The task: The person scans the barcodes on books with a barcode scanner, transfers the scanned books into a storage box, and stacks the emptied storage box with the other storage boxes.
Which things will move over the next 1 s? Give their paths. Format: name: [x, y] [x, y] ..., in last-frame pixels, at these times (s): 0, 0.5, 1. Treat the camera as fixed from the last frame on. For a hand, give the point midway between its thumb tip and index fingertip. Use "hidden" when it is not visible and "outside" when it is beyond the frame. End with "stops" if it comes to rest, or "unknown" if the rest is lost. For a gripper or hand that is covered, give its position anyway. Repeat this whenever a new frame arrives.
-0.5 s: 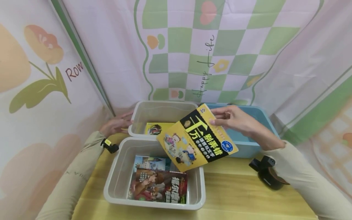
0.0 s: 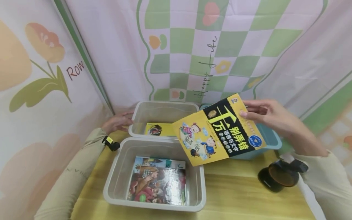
yellow and black cartoon book: [219, 130] [248, 132] [267, 155]
right hand: [247, 109] [265, 110] [270, 127]

